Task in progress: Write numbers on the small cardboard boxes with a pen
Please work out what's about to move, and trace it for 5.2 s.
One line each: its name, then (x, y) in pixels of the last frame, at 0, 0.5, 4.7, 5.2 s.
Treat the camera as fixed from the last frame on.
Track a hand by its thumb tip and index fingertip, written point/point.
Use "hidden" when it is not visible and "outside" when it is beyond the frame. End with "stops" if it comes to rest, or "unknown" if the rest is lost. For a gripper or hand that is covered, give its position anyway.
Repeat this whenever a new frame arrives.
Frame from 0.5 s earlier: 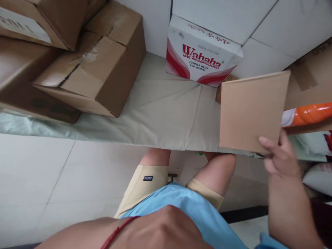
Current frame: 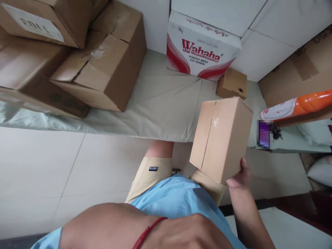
cube-shaped cardboard box with a corner hole: (222, 138) (215, 142) (209, 138) (207, 137)
right hand: (241, 158)/(233, 152) (228, 167)/(226, 147) unknown

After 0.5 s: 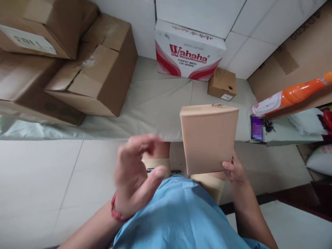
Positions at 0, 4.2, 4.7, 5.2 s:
cube-shaped cardboard box with a corner hole: (209, 138) (199, 133) (197, 132) (198, 130)
left hand: (158, 175)/(145, 141) (183, 163)/(177, 140) (190, 158)/(199, 153) (190, 157)/(199, 146)

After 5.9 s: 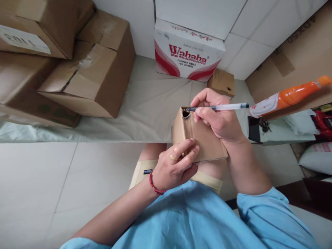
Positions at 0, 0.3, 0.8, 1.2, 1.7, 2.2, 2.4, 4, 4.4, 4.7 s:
cube-shaped cardboard box with a corner hole: (200, 135) (200, 135) (199, 135) (199, 136) (199, 136) (199, 136) (198, 136) (199, 139) (201, 136) (200, 128)
pen with black tip: (218, 107) (212, 107) (211, 113) (210, 114) hidden hidden hidden (230, 121) (228, 117) (228, 117)
left hand: (193, 162)/(202, 147) (195, 162)/(201, 148) (195, 162)/(199, 149) (195, 162)/(198, 150) (195, 161)/(198, 150) (194, 161)/(199, 150) (194, 161)/(199, 150) (192, 165)/(198, 155) (192, 163)/(198, 152) (191, 153)/(201, 147)
right hand: (194, 109)/(195, 108) (197, 112)/(201, 117) (193, 115)/(196, 120) (194, 115)/(198, 120) (200, 108)/(203, 117) (200, 107)/(202, 114) (197, 107)/(199, 112) (223, 120)/(223, 117) (230, 123)/(236, 117) (248, 128)/(261, 129)

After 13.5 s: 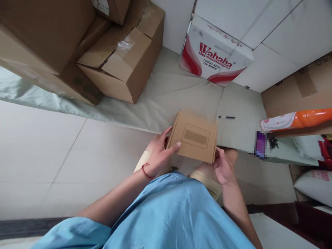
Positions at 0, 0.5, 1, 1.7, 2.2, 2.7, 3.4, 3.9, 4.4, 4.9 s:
flat printed cardboard mailer box: (193, 136) (187, 137) (179, 137) (207, 159) (208, 148) (213, 153) (192, 129) stops
left hand: (180, 142)/(173, 127) (165, 141)/(164, 133) (158, 144)/(166, 139) (176, 159)/(176, 146) (182, 158)/(181, 141) (182, 174)/(185, 142) (172, 137)/(167, 128) (198, 136)/(202, 133) (200, 134)/(203, 130) (200, 134)/(203, 129)
right hand: (220, 150)/(213, 146) (220, 157)/(212, 148) (221, 161)/(210, 155) (224, 172)/(228, 151) (242, 161)/(232, 150) (230, 158)/(230, 148) (228, 122)/(227, 116) unknown

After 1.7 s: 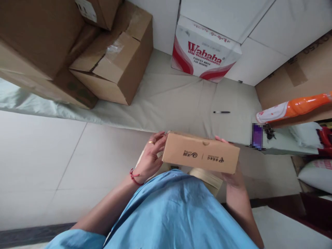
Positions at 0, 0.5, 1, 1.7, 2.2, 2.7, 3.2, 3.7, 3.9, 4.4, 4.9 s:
flat printed cardboard mailer box: (201, 152) (201, 141) (207, 146) (186, 125) stops
pen with black tip: (222, 112) (222, 112) (222, 112) (221, 113) (218, 113) (214, 112) stops
left hand: (172, 154)/(171, 142) (175, 152)/(175, 137) (177, 168)/(179, 137) (167, 134)/(161, 126) (192, 132)/(196, 128) (194, 130)/(197, 125) stops
right hand: (218, 163)/(221, 143) (235, 152)/(226, 142) (224, 150)/(225, 141) (224, 117)/(222, 111) unknown

